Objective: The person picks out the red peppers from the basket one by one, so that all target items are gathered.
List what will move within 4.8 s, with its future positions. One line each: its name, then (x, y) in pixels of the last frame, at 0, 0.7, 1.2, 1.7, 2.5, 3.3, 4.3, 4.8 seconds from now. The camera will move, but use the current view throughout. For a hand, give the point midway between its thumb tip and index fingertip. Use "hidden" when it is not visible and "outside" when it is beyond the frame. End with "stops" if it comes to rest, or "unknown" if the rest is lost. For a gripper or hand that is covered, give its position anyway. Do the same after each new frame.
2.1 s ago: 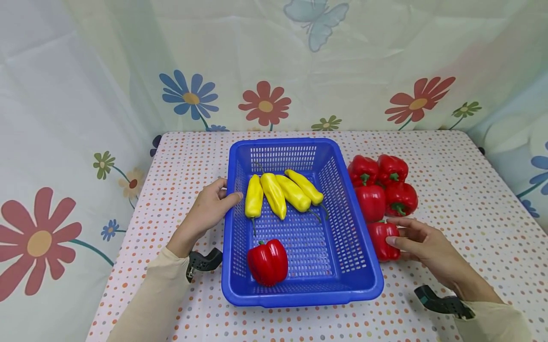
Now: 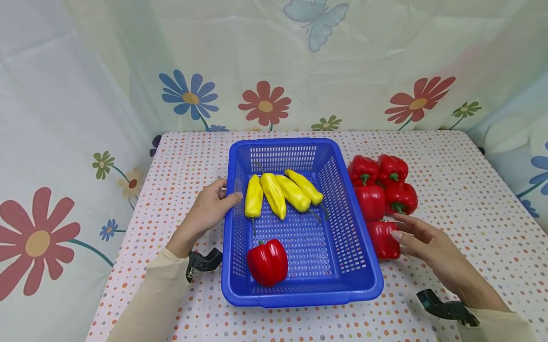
right hand: (405, 222) (404, 212) (378, 198) (317, 207) (283, 232) (275, 246) (276, 252) (281, 240)

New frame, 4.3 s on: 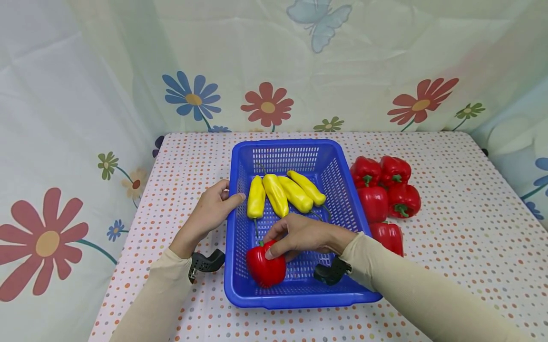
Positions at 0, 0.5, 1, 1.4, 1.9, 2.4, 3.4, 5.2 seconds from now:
red bell pepper: (266, 264) (272, 255) (292, 241) (310, 233) (326, 227) (341, 225) (367, 221) (428, 224)
right hand: (278, 254) (284, 241) (305, 226) (324, 216) (342, 211) (358, 207) (387, 203) (452, 210)

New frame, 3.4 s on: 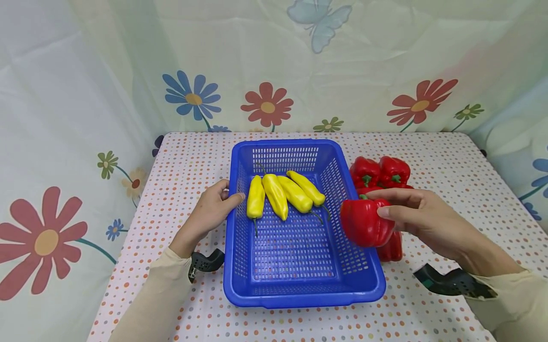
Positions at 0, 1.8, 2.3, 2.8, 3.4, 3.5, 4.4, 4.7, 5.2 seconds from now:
red bell pepper: (366, 221) (426, 225) (424, 231) (422, 236) (418, 236) stops
right hand: (387, 203) (451, 211) unknown

